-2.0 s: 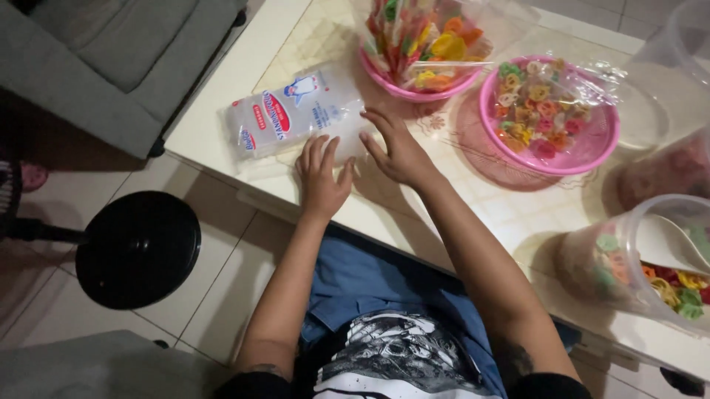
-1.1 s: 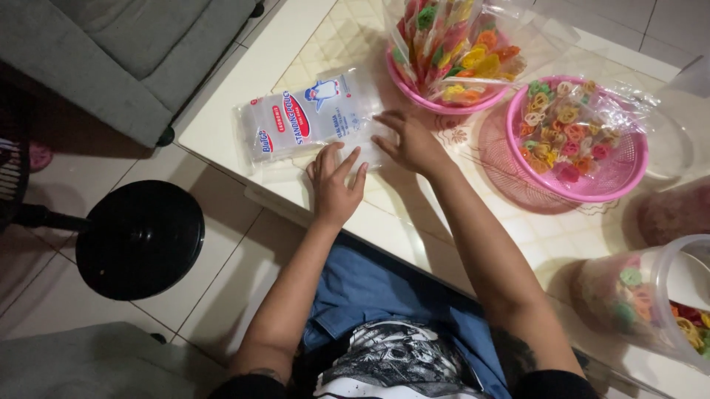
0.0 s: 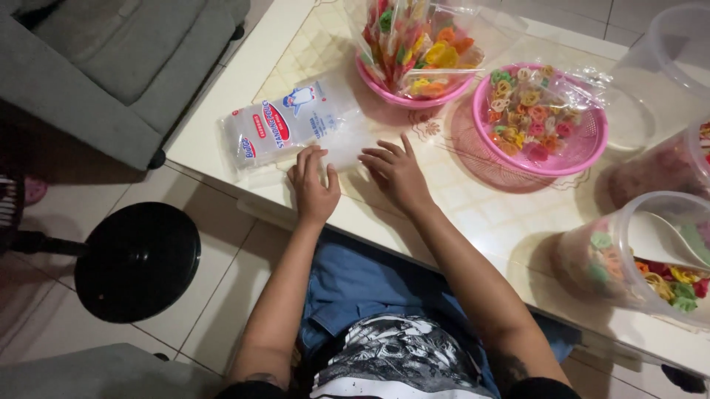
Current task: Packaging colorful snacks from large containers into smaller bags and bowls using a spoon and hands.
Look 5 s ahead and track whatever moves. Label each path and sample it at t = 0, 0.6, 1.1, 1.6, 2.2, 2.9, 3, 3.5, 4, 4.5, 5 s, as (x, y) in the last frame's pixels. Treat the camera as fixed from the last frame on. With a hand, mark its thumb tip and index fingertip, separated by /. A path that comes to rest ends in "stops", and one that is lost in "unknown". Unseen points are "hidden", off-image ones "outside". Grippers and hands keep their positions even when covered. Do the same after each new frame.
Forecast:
small clear zip pouch: (353, 147) (433, 203) (460, 209) (448, 210) (447, 214) (462, 232) (463, 240) (455, 246) (455, 248) (488, 225) (551, 246)
white plastic spoon: (671, 245) (671, 245) (671, 245) (671, 245) (671, 245) (671, 245) (671, 245) (671, 245) (671, 245) (675, 257) (674, 264)
left hand: (331, 166)/(328, 154) (427, 190)/(430, 163) (479, 217)/(477, 164) (483, 237)/(487, 177) (477, 234)/(490, 184) (470, 259)/(485, 208) (468, 265)/(487, 221) (457, 270)/(469, 253) (456, 276)/(449, 256) (502, 249)/(508, 206) (566, 276)/(580, 219)
right hand: (369, 166)/(360, 159) (475, 204)/(481, 199) (494, 209)/(490, 210) (486, 217)/(487, 215) (475, 223)/(484, 205) (495, 245)/(480, 237) (495, 253)/(478, 244) (478, 268)/(470, 238) (469, 274)/(461, 247) outside outside

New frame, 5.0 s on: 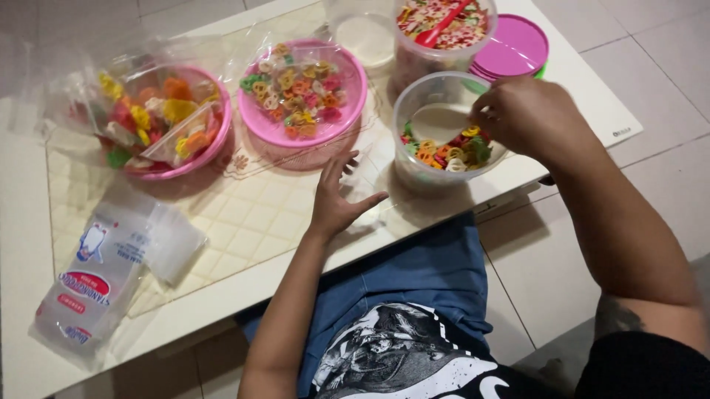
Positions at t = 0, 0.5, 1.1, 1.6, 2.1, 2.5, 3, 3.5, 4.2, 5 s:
white plastic spoon: (457, 119) (449, 128) (459, 106) (421, 130) (439, 133) (446, 130) (461, 147) (455, 134) (416, 137) (442, 137)
left hand: (385, 197)/(359, 151) (384, 198)/(352, 157) (384, 196)/(349, 153) (391, 190)/(349, 146) (384, 197)/(348, 158) (383, 199)/(346, 160) (380, 198)/(343, 161) (380, 198)/(342, 161) (394, 192)/(348, 143) (383, 198)/(346, 158)
right hand: (486, 120)/(486, 115) (483, 127)/(485, 126) (493, 112)/(507, 101) (448, 135)/(461, 134) (461, 136)/(469, 133) (475, 130)/(483, 126) (480, 144)/(497, 132) (477, 134)/(496, 124) (445, 136)/(456, 134) (466, 137)/(474, 133)

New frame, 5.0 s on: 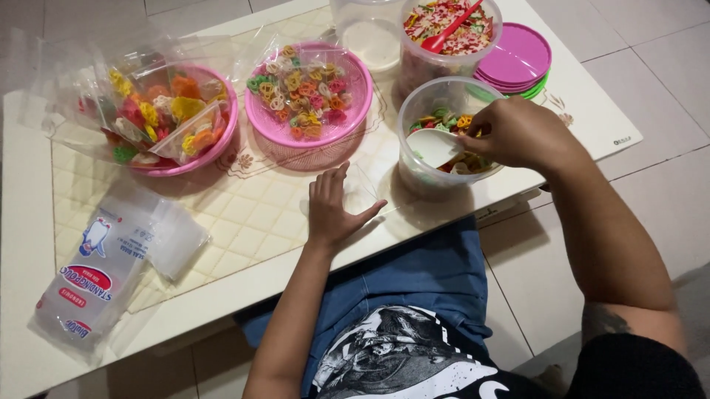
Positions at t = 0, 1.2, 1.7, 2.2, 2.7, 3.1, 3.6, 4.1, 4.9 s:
white plastic spoon: (446, 144) (449, 138) (456, 133) (456, 121) (453, 106) (444, 144) (459, 122) (441, 116) (451, 143)
right hand: (470, 144)/(477, 141) (473, 139)/(483, 134) (474, 134)/(493, 129) (481, 125)/(505, 118) (487, 119)/(496, 112) (463, 145)/(474, 141) (483, 126)/(508, 123) (468, 119)/(487, 117) (473, 144)/(485, 136)

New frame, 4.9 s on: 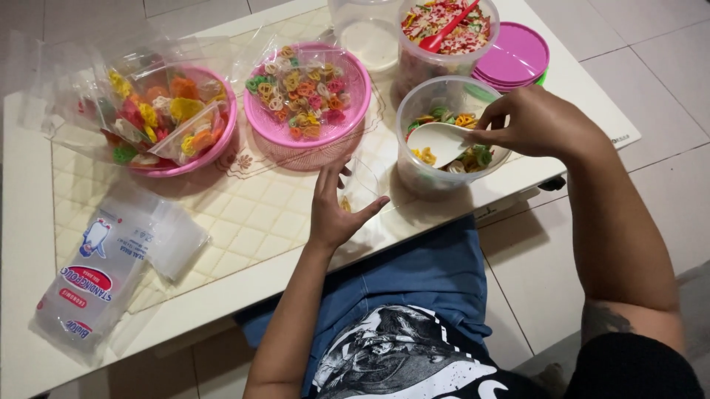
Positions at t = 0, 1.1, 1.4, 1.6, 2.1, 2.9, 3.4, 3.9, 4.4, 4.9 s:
white plastic spoon: (450, 141) (434, 145) (444, 112) (449, 127) (449, 140) (435, 123) (450, 140) (448, 138) (439, 138) (458, 119)
left hand: (386, 198)/(350, 156) (396, 205)/(362, 156) (388, 199)/(353, 152) (391, 198)/(354, 154) (386, 198)/(350, 154) (393, 202)/(358, 157) (389, 201)/(353, 156) (392, 201)/(355, 157) (400, 206)/(366, 159) (391, 202)/(356, 155)
right hand: (472, 142)/(484, 134) (459, 143)/(474, 137) (470, 119)/(489, 119) (474, 129)/(480, 124) (467, 143)/(488, 135) (463, 123)/(479, 119) (472, 142)/(485, 132) (475, 135)/(483, 135) (468, 138)/(484, 129) (483, 124)/(500, 115)

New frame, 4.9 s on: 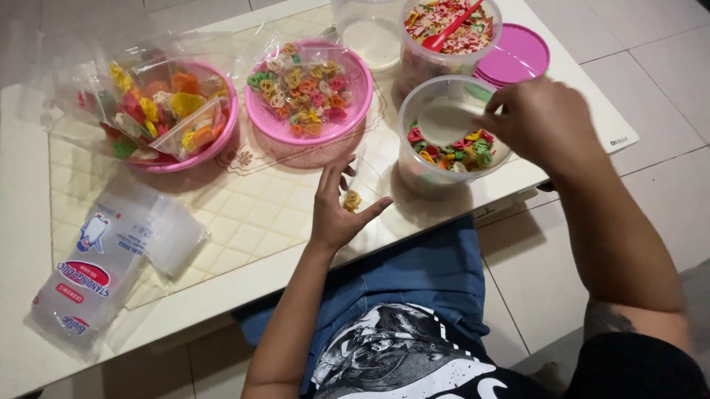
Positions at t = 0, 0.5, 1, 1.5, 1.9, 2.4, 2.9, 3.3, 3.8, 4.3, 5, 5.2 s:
small clear zip pouch: (362, 191) (361, 191) (360, 192) (363, 192) (361, 193) (362, 194) (363, 195) (362, 195) (364, 194) (348, 190) (282, 208) (284, 207)
white plastic spoon: (457, 119) (451, 140) (460, 115) (423, 134) (448, 127) (450, 131) (444, 138) (444, 139) (438, 133) (451, 102) (452, 138) (452, 138)
left hand: (390, 201)/(355, 154) (389, 201)/(354, 158) (390, 202)/(355, 159) (396, 202)/(357, 155) (394, 200)/(354, 157) (393, 200)/(354, 156) (395, 201)/(355, 156) (395, 201)/(356, 157) (394, 202)/(355, 156) (368, 194)/(348, 158) (259, 197)/(281, 162) (262, 191)/(273, 161)
right hand: (481, 124)/(499, 115) (471, 141)/(489, 132) (485, 121)/(505, 115) (456, 144)/(465, 138) (476, 126)/(480, 121) (474, 128)/(481, 123) (472, 134)/(473, 129) (474, 137)/(481, 135) (469, 132)/(482, 126) (483, 115)/(498, 106) (341, 225)/(341, 195) (308, 222)/(308, 206)

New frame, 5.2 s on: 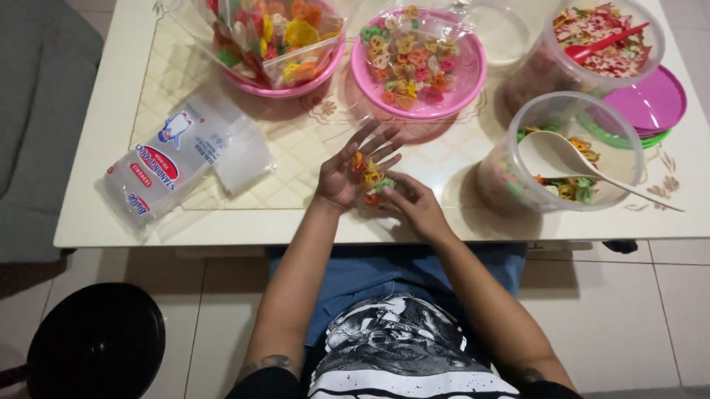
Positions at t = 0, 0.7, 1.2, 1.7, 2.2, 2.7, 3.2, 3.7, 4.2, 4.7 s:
small clear zip pouch: (366, 170) (365, 166) (362, 167) (361, 164) (362, 166) (370, 166) (368, 171) (358, 155) (384, 175) (424, 180)
left hand: (354, 146)/(376, 120) (371, 152)/(372, 132) (364, 145)/(367, 137) (356, 138)/(359, 132) (334, 128)/(361, 124) (343, 148)/(359, 123) (350, 143)/(375, 125) (369, 173)/(370, 116) (416, 199)/(393, 140) (451, 204)/(431, 133)
right hand: (383, 193)/(385, 176) (365, 186)/(375, 162) (372, 179)/(376, 165) (374, 178)/(378, 163) (372, 181)/(380, 165) (396, 163)/(391, 154) (395, 164)/(397, 157) (396, 161)/(403, 147) (435, 161)/(433, 148) (601, 185)/(630, 165)

